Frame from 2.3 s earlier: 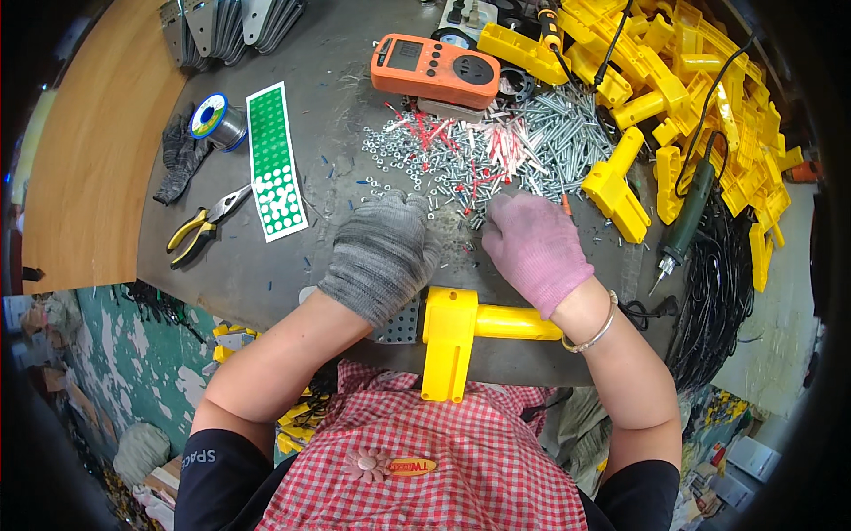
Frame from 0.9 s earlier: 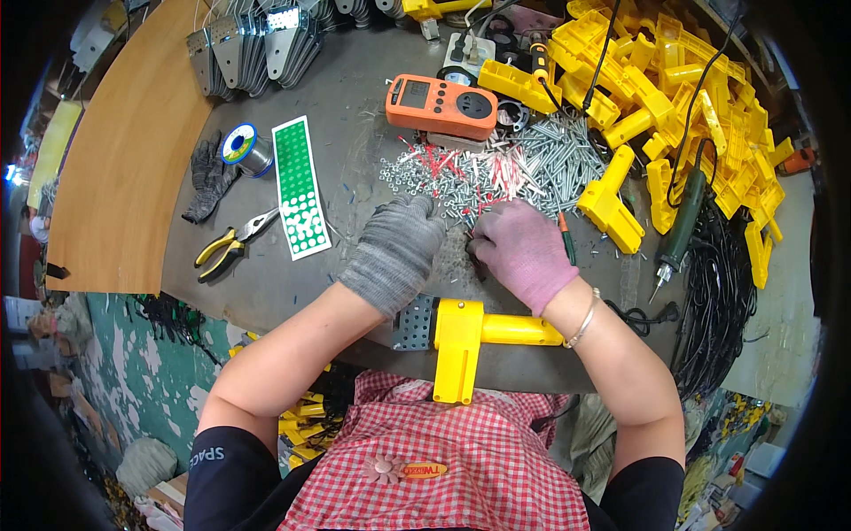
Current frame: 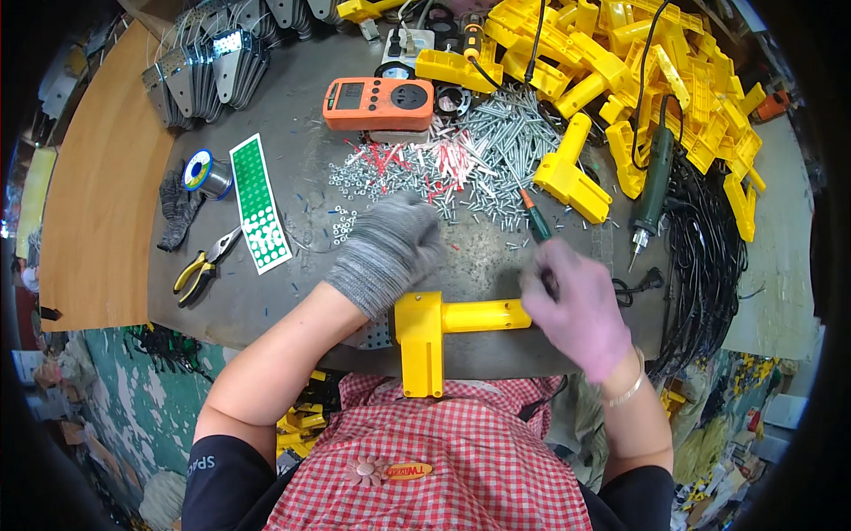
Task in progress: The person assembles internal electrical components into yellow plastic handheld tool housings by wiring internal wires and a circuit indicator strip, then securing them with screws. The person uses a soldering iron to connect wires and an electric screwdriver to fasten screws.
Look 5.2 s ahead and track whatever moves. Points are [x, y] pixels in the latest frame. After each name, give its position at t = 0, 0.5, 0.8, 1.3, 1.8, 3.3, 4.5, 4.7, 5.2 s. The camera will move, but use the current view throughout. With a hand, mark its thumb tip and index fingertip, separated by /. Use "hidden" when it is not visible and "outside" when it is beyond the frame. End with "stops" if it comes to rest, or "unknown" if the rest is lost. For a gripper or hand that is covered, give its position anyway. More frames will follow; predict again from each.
yellow handheld tool with metal plate and black cord: [422, 320] [428, 337] [434, 338] [432, 330] [430, 327] [470, 310] [486, 305] [497, 306] [510, 304]
dark green electric screwdriver: [654, 183] [654, 183] [654, 183] [654, 183] [654, 183] [654, 183] [654, 183] [664, 179] [663, 244]
yellow plastic housing half: [626, 155] [626, 155] [626, 155] [626, 155] [626, 155] [626, 155] [626, 155] [626, 155] [639, 169]
left hand: [434, 240]/[427, 230] [491, 264]/[494, 254] [512, 265]/[510, 248] [508, 296]/[500, 281] [509, 300]/[498, 287] [464, 299]/[472, 285] [458, 318]/[470, 287] [459, 334]/[492, 285] [498, 326]/[498, 286]
right hand: [530, 281]/[530, 275] [515, 326]/[519, 319] [514, 314]/[520, 304] [517, 325]/[518, 317] [513, 322]/[519, 316] [545, 245]/[552, 231] [597, 250]/[613, 228] [649, 202]/[679, 184] [605, 252]/[633, 200]

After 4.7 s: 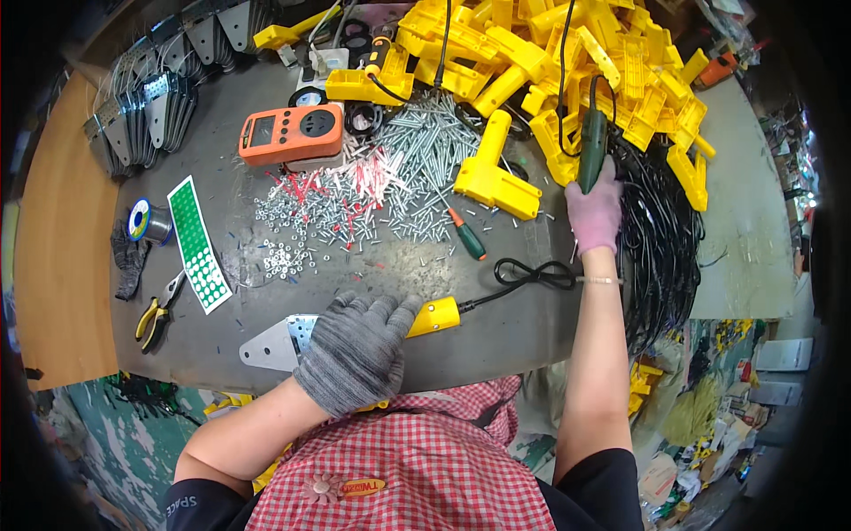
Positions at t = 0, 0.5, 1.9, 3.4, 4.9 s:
yellow handheld tool with metal plate and black cord: [423, 319] [443, 314] [334, 332] [396, 318] [388, 342]
dark green electric screwdriver: [592, 159] [578, 229] [482, 360] [325, 509] [249, 353]
yellow plastic housing half: [555, 143] [549, 158] [382, 238] stops
left hand: [392, 350]/[416, 298] [432, 336]/[425, 297] [429, 318]/[428, 297] [373, 334]/[359, 293] [365, 347]/[358, 304]
right hand: [579, 185]/[610, 161] [522, 248]/[548, 190] [427, 343]/[462, 303] [338, 458]/[342, 444] [302, 360]/[302, 309]

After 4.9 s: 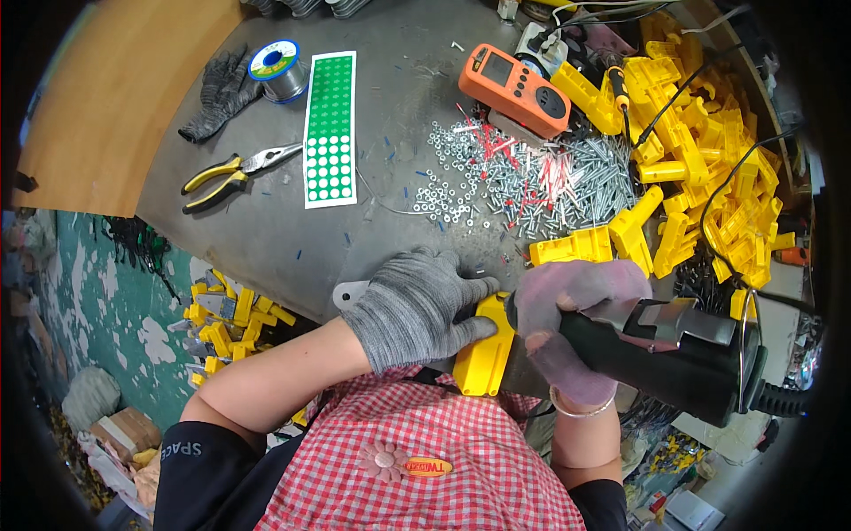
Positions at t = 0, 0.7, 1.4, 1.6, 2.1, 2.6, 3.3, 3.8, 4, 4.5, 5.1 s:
yellow handheld tool with metal plate and black cord: [489, 332] [488, 321] [468, 325] [467, 324] [469, 324] [471, 325] [463, 325] [454, 322] [454, 321] [455, 320] [433, 315]
dark green electric screwdriver: [645, 352] [646, 296] [618, 318] [618, 320] [618, 309] [620, 320] [614, 359] [605, 366] [605, 366] [607, 368] [620, 380]
left hand: [485, 331]/[487, 284] [462, 239]/[454, 227] [427, 314]/[423, 304] [427, 315]/[426, 305] [430, 315]/[431, 305] [438, 316]/[435, 307] [400, 307]/[399, 300] [413, 345]/[422, 337] [415, 352]/[422, 343] [426, 352]/[421, 345] [415, 348]/[413, 347]
right hand: [518, 342]/[569, 298] [703, 277]/[686, 254] [657, 304]/[648, 287] [658, 310]/[651, 290] [655, 298]/[648, 278] [663, 308]/[656, 288] [653, 356]/[648, 330] [646, 367]/[644, 342] [645, 370]/[641, 344] [644, 372]/[642, 347] [642, 383]/[637, 358]

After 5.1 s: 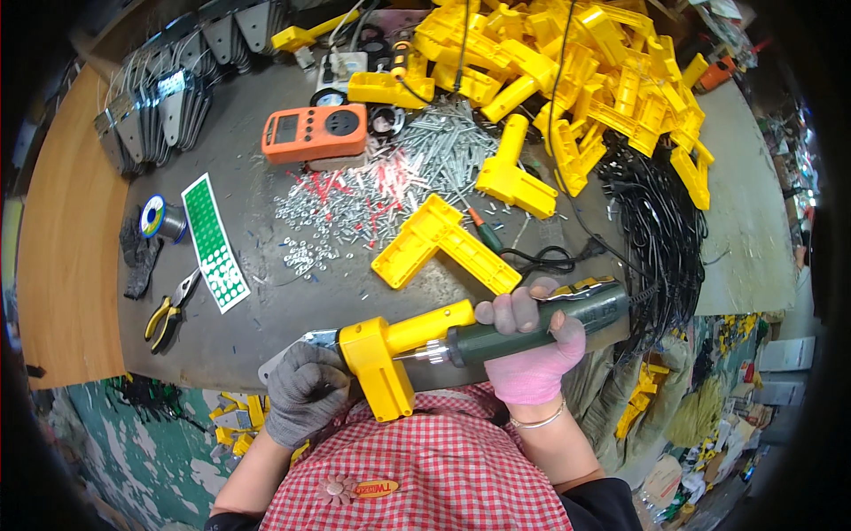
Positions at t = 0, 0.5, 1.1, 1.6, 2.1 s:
yellow handheld tool with metal plate and black cord: [370, 346] [361, 341] [288, 321] [301, 301] [280, 310]
dark green electric screwdriver: [532, 328] [602, 222] [613, 285] hidden hidden
green dot sticker sheet: [213, 243] [213, 243] [213, 243] [215, 237] [220, 206]
left hand: [347, 383]/[338, 384] [392, 406]/[416, 394] [228, 347]/[212, 293] [215, 250]/[198, 257] [224, 247]/[221, 236]
right hand: [571, 315]/[548, 293] [597, 265]/[594, 243] [321, 129]/[328, 117] [342, 92]/[364, 93] [257, 194]/[263, 169]

